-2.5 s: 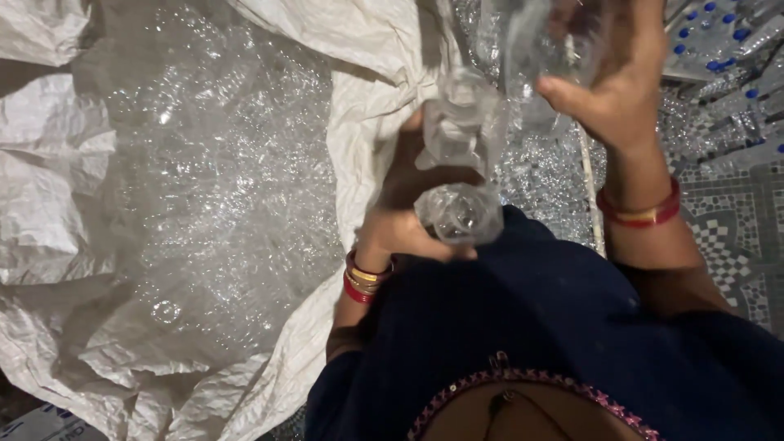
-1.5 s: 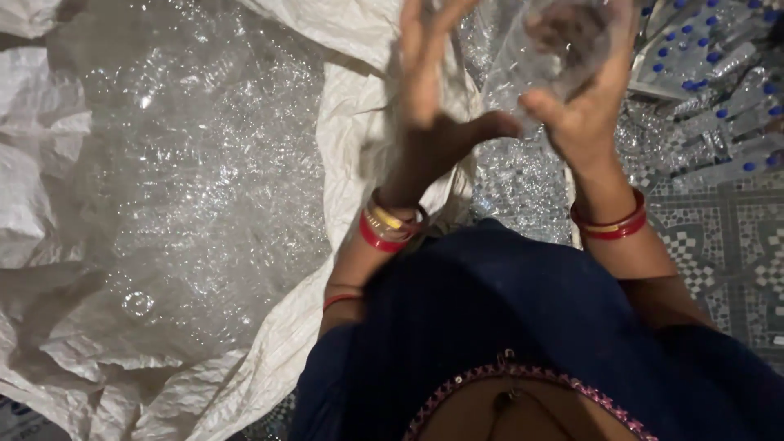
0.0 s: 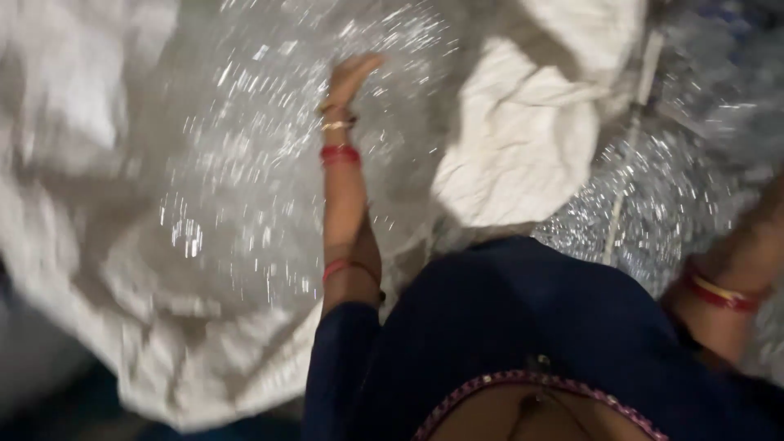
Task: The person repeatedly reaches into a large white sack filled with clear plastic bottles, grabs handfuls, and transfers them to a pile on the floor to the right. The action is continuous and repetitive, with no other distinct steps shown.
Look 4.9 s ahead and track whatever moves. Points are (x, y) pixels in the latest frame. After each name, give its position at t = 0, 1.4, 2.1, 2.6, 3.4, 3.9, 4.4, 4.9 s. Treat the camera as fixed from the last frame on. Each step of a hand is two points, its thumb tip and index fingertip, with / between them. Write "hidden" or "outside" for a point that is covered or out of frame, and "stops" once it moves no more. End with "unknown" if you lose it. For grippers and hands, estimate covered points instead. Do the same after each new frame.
bunch of clear plastic bottles: hidden (360, 230) (305, 244) (301, 254) (411, 160) (611, 200) (604, 170) (639, 190)
bunch of clear plastic bottles: hidden hidden (310, 81) (282, 103) (577, 134) outside outside hidden
left hand: (383, 62)/(376, 56) (303, 223)/(318, 196) (249, 259)/(271, 219) (247, 270)/(252, 239) (397, 205)/(388, 130) (599, 242)/(633, 134) (615, 230)/(629, 151) (670, 272)/(715, 169)

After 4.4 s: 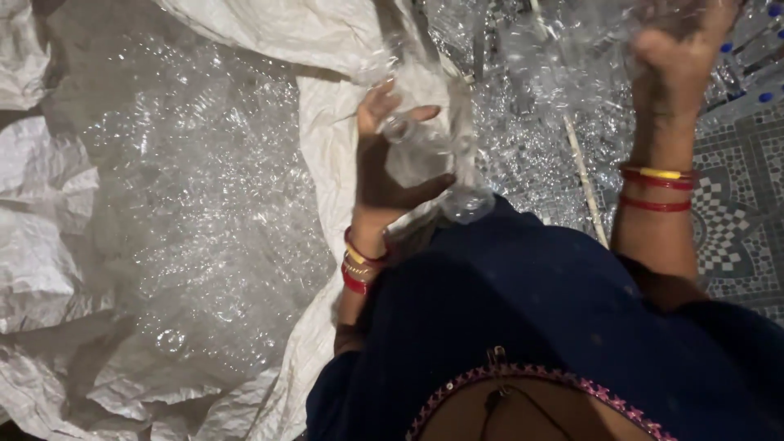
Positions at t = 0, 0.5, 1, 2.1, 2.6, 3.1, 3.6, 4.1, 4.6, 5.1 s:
bunch of clear plastic bottles: (429, 141) (438, 156) (419, 248) hidden hidden hidden hidden hidden hidden hidden
bunch of clear plastic bottles: hidden hidden hidden hidden hidden hidden (261, 173) (296, 214) (392, 196) (369, 230)
bunch of clear plastic bottles: hidden hidden hidden hidden hidden hidden (284, 68) (350, 179) (481, 117) (554, 147)
left hand: (464, 190)/(442, 116) (464, 227)/(460, 124) (337, 155)/(426, 89) (299, 226)/(259, 222) (279, 250)/(267, 246) (254, 160)/(238, 156) (251, 172)/(254, 163) (296, 271)/(290, 179) (410, 285)/(404, 197) (375, 318)/(375, 162)
right hand: (659, 38)/outside (497, 192)/(483, 62) (489, 150)/(488, 29) (457, 37)/(478, 3) unknown

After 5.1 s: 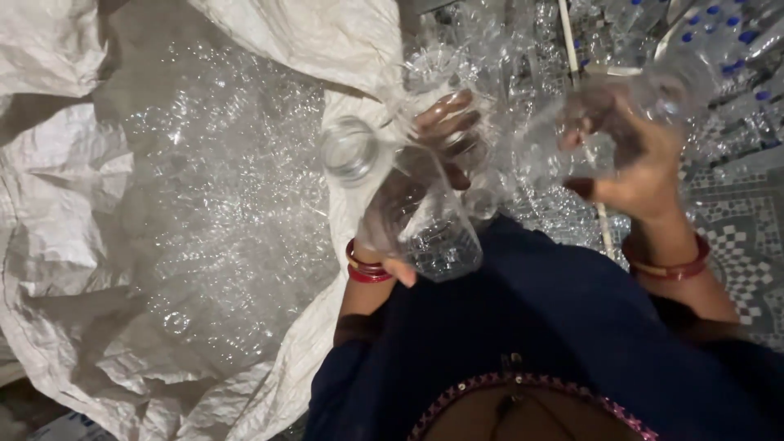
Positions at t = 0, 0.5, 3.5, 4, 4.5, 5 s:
bunch of clear plastic bottles: hidden hidden hidden (312, 278) (287, 206) (440, 144)
bunch of clear plastic bottles: hidden hidden hidden hidden (363, 194) (541, 113)
left hand: (411, 286)/(431, 116) (354, 221)/(477, 132) (264, 213)/(271, 213) (319, 311)/(311, 287) (307, 269)/(316, 216) (420, 142)/(451, 106)
right hand: (578, 161)/(607, 87) (533, 150)/(596, 83) (278, 81)/(291, 70) (268, 131)/(266, 127) (394, 228)/(354, 193) (536, 215)/(545, 77)

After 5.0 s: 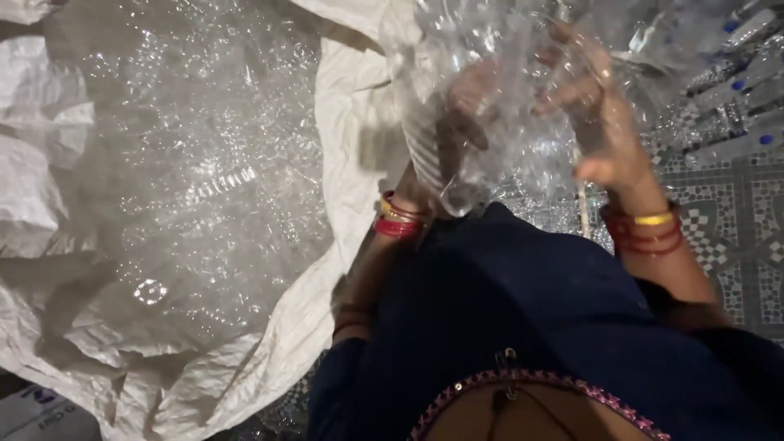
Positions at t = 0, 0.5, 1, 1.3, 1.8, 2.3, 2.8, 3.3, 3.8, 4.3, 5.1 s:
large white woven sack: (202, 196) (202, 196) (202, 196) (202, 196) (202, 196) (202, 196) (202, 196) (270, 280) (309, 258) (299, 251) (299, 251)
bunch of clear plastic bottles: (451, 116) (438, 117) (495, 139) (506, 139) (577, 135) (541, 88) (702, 91) hidden hidden hidden hidden
bunch of clear plastic bottles: (588, 80) (568, 61) hidden hidden hidden hidden hidden hidden hidden hidden hidden
left hand: (430, 114)/(463, 76) (418, 161)/(481, 89) (399, 184)/(458, 139) (452, 225)/(495, 150) (531, 224)/(576, 114) (554, 180)/(532, 117) (563, 152)/(571, 78) (430, 228)/(401, 210) (538, 211)/(520, 171) (364, 202)/(367, 176) (312, 261)/(273, 207)
right hand: (574, 188)/(592, 41) (560, 61)/(557, 30) (596, 192)/(607, 115) (700, 94)/outside (660, 168)/(738, 125) outside (648, 152)/(691, 32) (681, 31)/(665, 42) (473, 124)/(471, 98) (412, 144)/(382, 134) (416, 137)/(420, 123)

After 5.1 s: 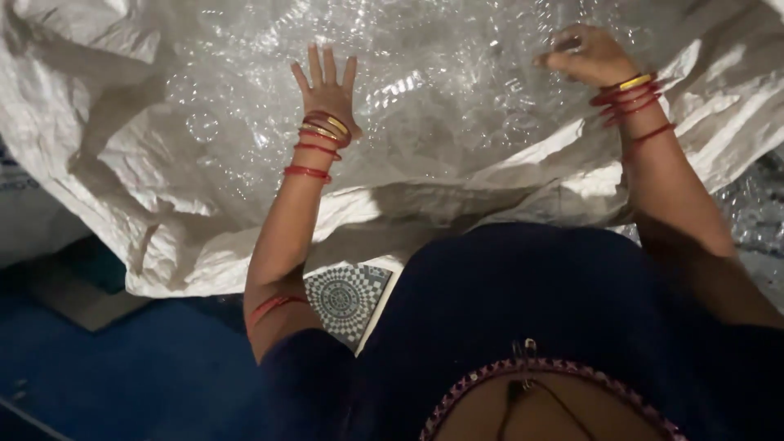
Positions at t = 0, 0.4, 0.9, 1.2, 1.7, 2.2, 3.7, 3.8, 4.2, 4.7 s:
large white woven sack: (368, 116) (368, 116) (368, 116) (368, 116) (368, 116) (368, 116) (352, 129) (365, 129) stops
bunch of clear plastic bottles: hidden hidden (361, 50) (565, 103) outside outside hidden hidden hidden hidden
bunch of clear plastic bottles: hidden hidden (628, 26) outside outside hidden hidden hidden hidden hidden
left hand: (360, 138)/(350, 56) (385, 135)/(369, 95) (371, 88)/(363, 66) (468, 152)/(496, 63) outside outside (536, 167)/(537, 153) (501, 143)/(492, 128) (498, 149)/(456, 137) (436, 188)/(417, 138)
right hand: (549, 59)/(558, 48) (556, 71)/(577, 43) (600, 71)/(641, 14) (783, 156)/outside outside outside unknown

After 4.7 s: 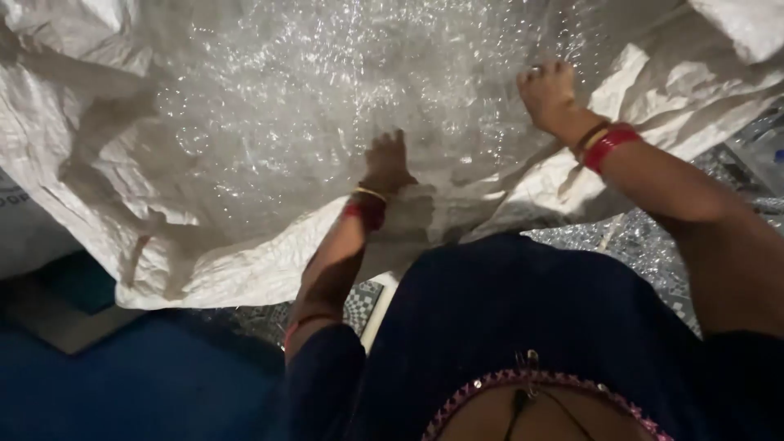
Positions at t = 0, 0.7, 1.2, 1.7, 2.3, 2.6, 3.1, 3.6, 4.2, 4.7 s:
bunch of clear plastic bottles: hidden hidden hidden (466, 91) (405, 102) (408, 138) (423, 129) (390, 124) (370, 95) (413, 49)
bunch of clear plastic bottles: hidden hidden hidden hidden hidden hidden (507, 100) (494, 72) (517, 23) (777, 167)
left hand: (418, 178)/(399, 130) (479, 84)/(485, 73) (452, 92)/(446, 64) (444, 118)/(450, 91) (382, 113)/(389, 81) (382, 142)/(400, 120) (409, 109)/(434, 111) (349, 111)/(402, 84) (295, 113)/(345, 72) (352, 113)/(407, 47)
right hand: (538, 101)/(529, 70) (530, 41)/(541, 38) (506, 58)/(537, 39) (530, 63)/(567, 53) (602, 29)/(609, 23) (486, 90)/(496, 80) (490, 88)/(489, 94) (513, 66)/(493, 50) (494, 95)/(504, 28) (724, 264)/(762, 148)

